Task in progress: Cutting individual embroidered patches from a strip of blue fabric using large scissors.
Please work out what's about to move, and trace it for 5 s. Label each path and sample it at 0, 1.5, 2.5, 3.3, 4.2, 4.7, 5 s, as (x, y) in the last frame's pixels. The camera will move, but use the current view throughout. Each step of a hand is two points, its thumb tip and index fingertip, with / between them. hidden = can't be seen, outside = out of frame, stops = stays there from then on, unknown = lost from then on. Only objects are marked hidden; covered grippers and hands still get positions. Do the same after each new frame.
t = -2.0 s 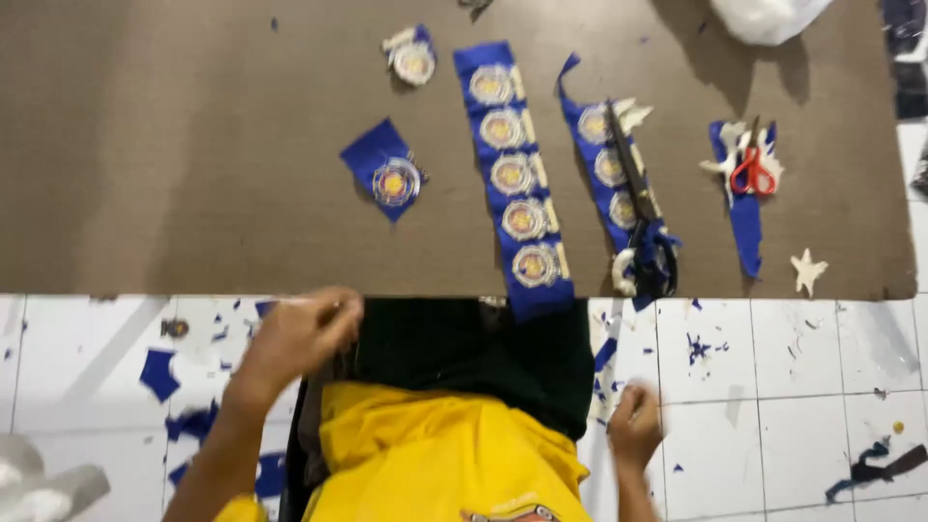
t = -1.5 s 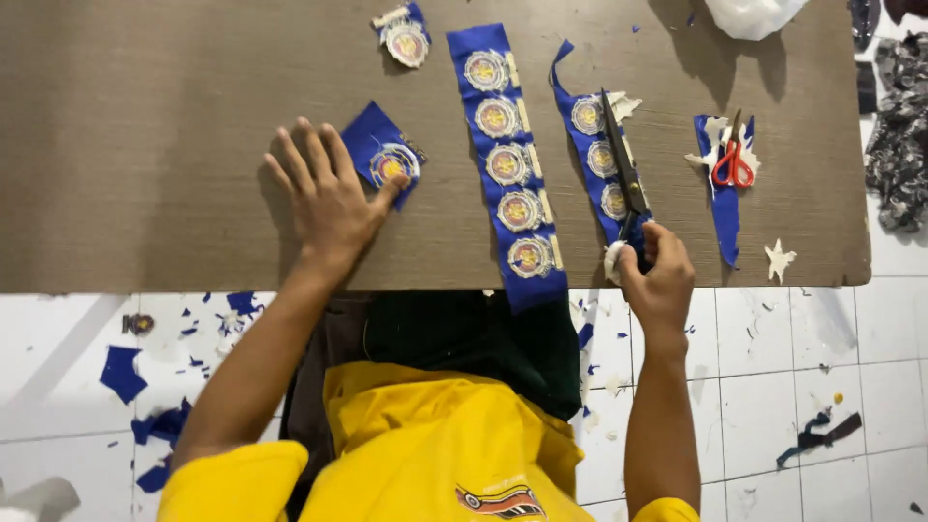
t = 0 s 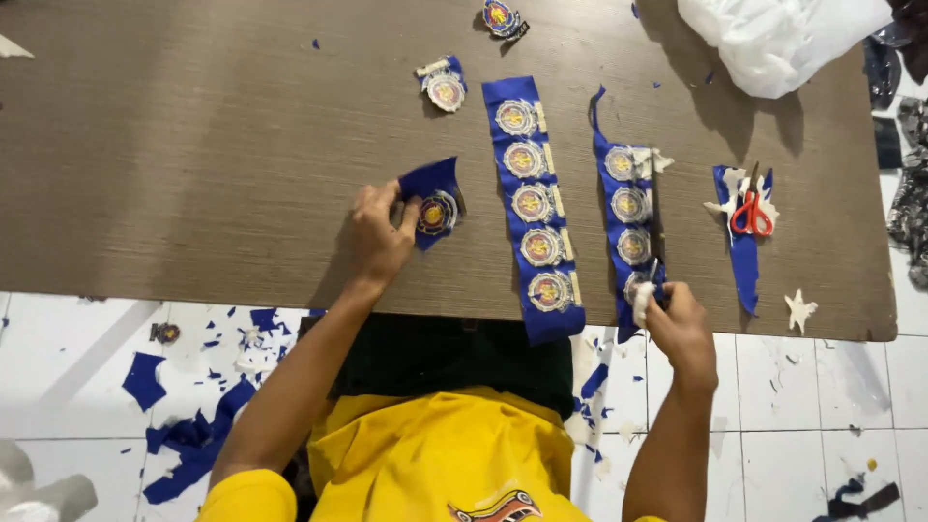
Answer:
large black scissors: (654, 249) (641, 276) (546, 348) (560, 343) (542, 314) (576, 229) (654, 200)
blue fabric square with patch: (431, 202) (485, 219) (493, 197) (260, 97) stops
small cut-out embroidered patch: (442, 86) (442, 86) (442, 86) (442, 86) (468, 118) (523, 183) (547, 208)
left hand: (415, 202)/(407, 194) (515, 231)/(497, 215) (519, 226)/(506, 204) (442, 201)/(445, 203) (461, 115)/(447, 81) (505, 206)/(506, 173) (512, 234)/(521, 206)
right hand: (647, 293)/(658, 294) (571, 290)/(586, 296) (580, 366)/(553, 386) (580, 365)/(567, 381) (558, 348)/(538, 365) (555, 264)/(536, 269) (557, 224)/(578, 228)

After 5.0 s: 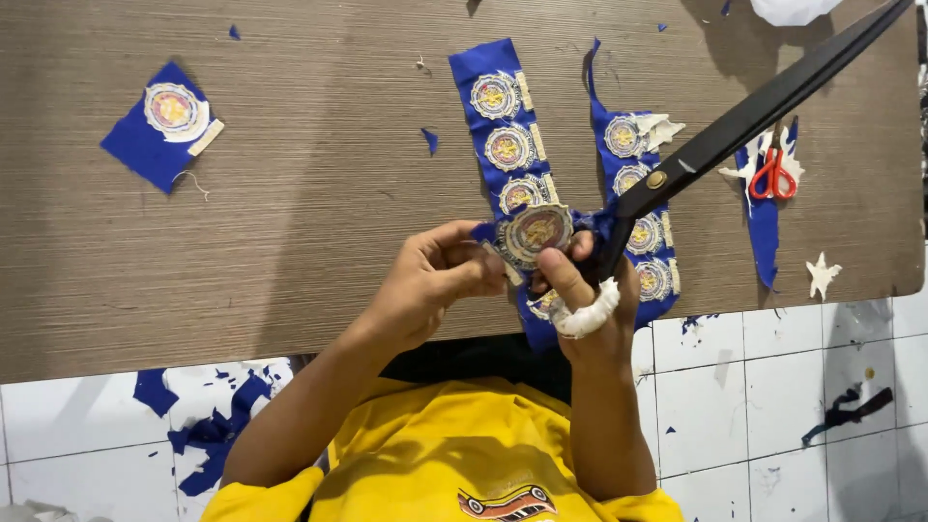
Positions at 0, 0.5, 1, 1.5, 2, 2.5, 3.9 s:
large black scissors: (657, 181) (703, 189) (650, 193) (631, 212) (648, 210) (613, 219) (553, 337)
small cut-out embroidered patch: (531, 236) (531, 244) (532, 251) (523, 267) (520, 300) (504, 287) (511, 261)
left hand: (493, 271)/(501, 233) (521, 274)/(516, 249) (501, 238)/(509, 239) (530, 255)/(525, 236) (526, 299)/(528, 274) (514, 283)/(512, 262) (522, 281)/(511, 267)
right hand: (545, 249)/(570, 251) (598, 237)/(615, 249) (549, 260)/(579, 260) (534, 275)/(566, 274) (569, 269)/(577, 273) (527, 294)/(560, 290) (589, 437)/(562, 429)

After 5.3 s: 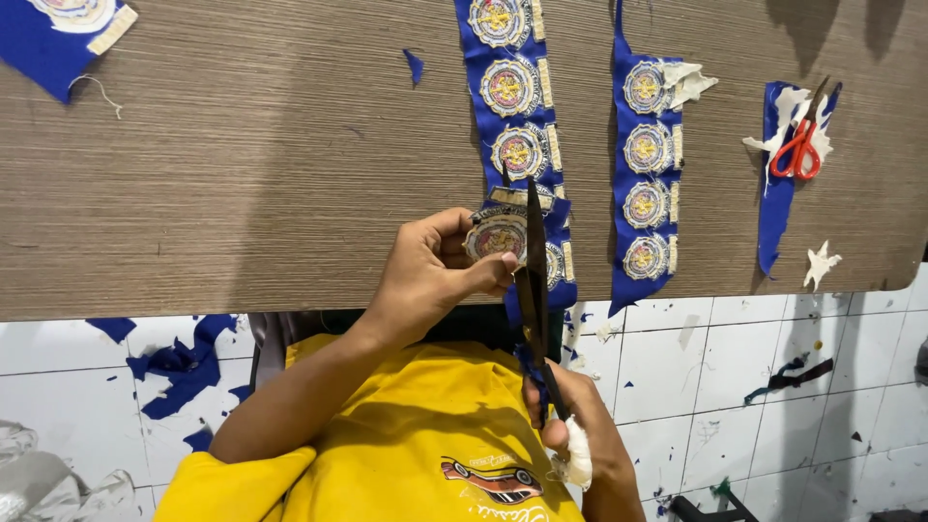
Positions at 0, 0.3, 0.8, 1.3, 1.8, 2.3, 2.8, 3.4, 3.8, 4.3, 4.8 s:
small cut-out embroidered patch: (502, 232) (502, 232) (499, 235) (507, 253) (511, 254) (512, 255) (500, 256) (511, 263) (515, 268) (508, 270) (505, 270)
left hand: (514, 261)/(503, 246) (513, 262)/(506, 245) (515, 254)/(510, 237) (525, 269)/(522, 240) (526, 274)/(520, 263) (525, 278)/(525, 272) (513, 282)/(467, 291) (525, 272)/(523, 261) (527, 277)/(531, 260) (520, 280)/(516, 276) (518, 276)/(480, 289)

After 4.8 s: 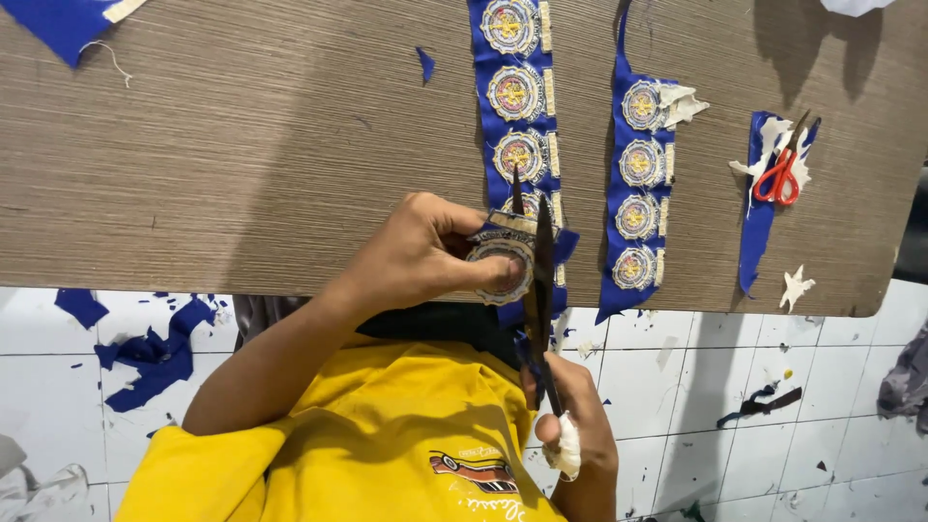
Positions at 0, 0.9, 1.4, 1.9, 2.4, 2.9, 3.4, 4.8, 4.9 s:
large black scissors: (538, 316) (543, 316) (542, 311) (550, 319) (543, 318) (540, 322) (537, 319) (615, 295) (580, 314)
small cut-out embroidered patch: (503, 261) (517, 273) (514, 271) (526, 285) (570, 304) (571, 305) (569, 304) (505, 251) (496, 238)
left hand: (516, 268)/(478, 278) (527, 279)/(523, 279) (524, 274)/(528, 261) (532, 257)/(524, 249) (542, 288)/(529, 264) (538, 288)/(533, 274) (540, 289)/(533, 274) (505, 257)/(511, 221) (500, 242)/(504, 203)
right hand: (555, 429)/(529, 398) (559, 431)/(524, 400) (551, 417)/(524, 394) (559, 426)/(520, 402) (550, 428)/(512, 398) (543, 426)/(512, 401) (543, 420)/(517, 401) (536, 354)/(547, 347) (569, 424)/(537, 393)

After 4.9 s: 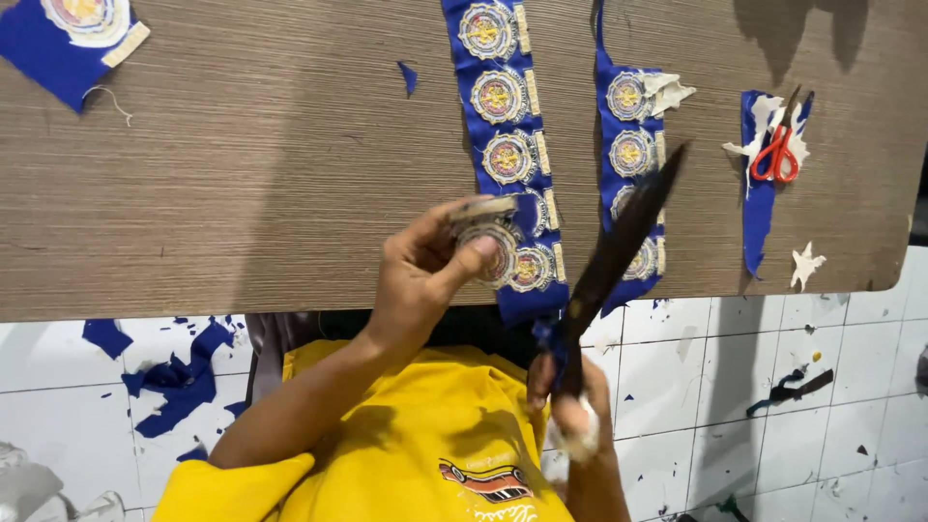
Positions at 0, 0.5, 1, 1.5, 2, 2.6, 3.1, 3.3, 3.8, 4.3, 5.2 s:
large black scissors: (579, 309) (531, 334) (534, 321) stops
small cut-out embroidered patch: (487, 241) (483, 259) (487, 264) (489, 267) (489, 270) (486, 266) (484, 266) (479, 268) (473, 271) (472, 269) (484, 279)
left hand: (490, 245)/(492, 206) (498, 258)/(487, 234) (501, 264)/(484, 244) (501, 268)/(480, 251) (500, 268)/(475, 256) (500, 264)/(479, 249) (498, 265)/(497, 250) (495, 261)/(495, 253) (497, 264)/(493, 250) (498, 262)/(497, 250) (508, 270)/(504, 263)
right hand: (573, 418)/(543, 390) (564, 444)/(527, 419) (560, 436)/(522, 406) (559, 435)/(521, 410) (559, 438)/(522, 411) (560, 434)/(525, 408) (561, 433)/(529, 413) (559, 438)/(532, 414) (554, 437)/(539, 416) (558, 439)/(542, 412) (561, 431)/(536, 405)

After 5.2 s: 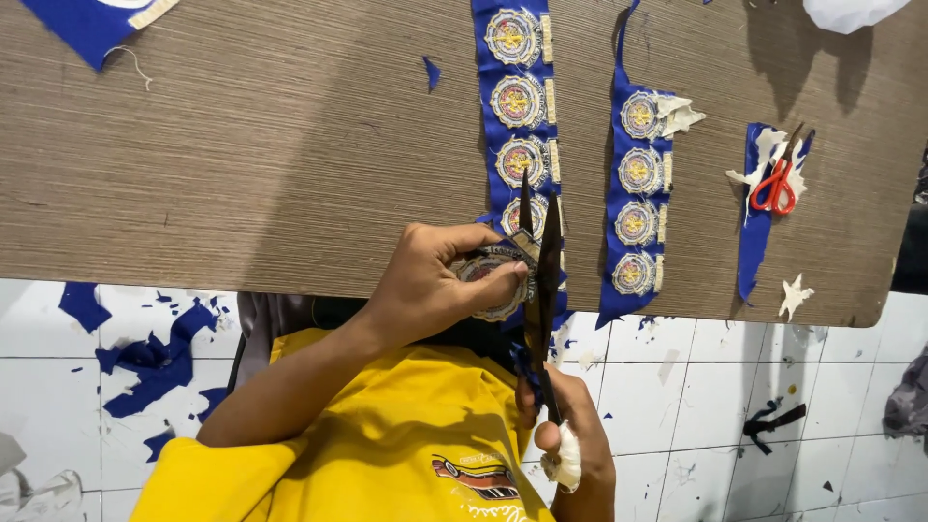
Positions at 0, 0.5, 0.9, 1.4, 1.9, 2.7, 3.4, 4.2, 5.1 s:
large black scissors: (538, 322) (538, 318) (541, 322) (539, 337) (542, 335) (540, 322) (548, 304) (546, 335) (542, 325)
small cut-out embroidered patch: (494, 277) (495, 274) (504, 281) (510, 301) (512, 310) (507, 309) (501, 262) (490, 245) (488, 251)
left hand: (520, 270)/(516, 263) (520, 268)/(516, 257) (518, 270)/(520, 227) (519, 262)/(509, 270) (525, 273)/(520, 269) (518, 271)/(518, 264) (503, 242)/(518, 224) (525, 268)/(497, 229) (520, 278)/(475, 227)
right hand: (558, 435)/(530, 410) (551, 432)/(527, 408) (561, 439)/(517, 403) (557, 444)/(513, 410) (553, 434)/(515, 404) (543, 430)/(524, 408) (548, 421)/(526, 393) (567, 457)/(532, 423) (565, 446)/(538, 411)

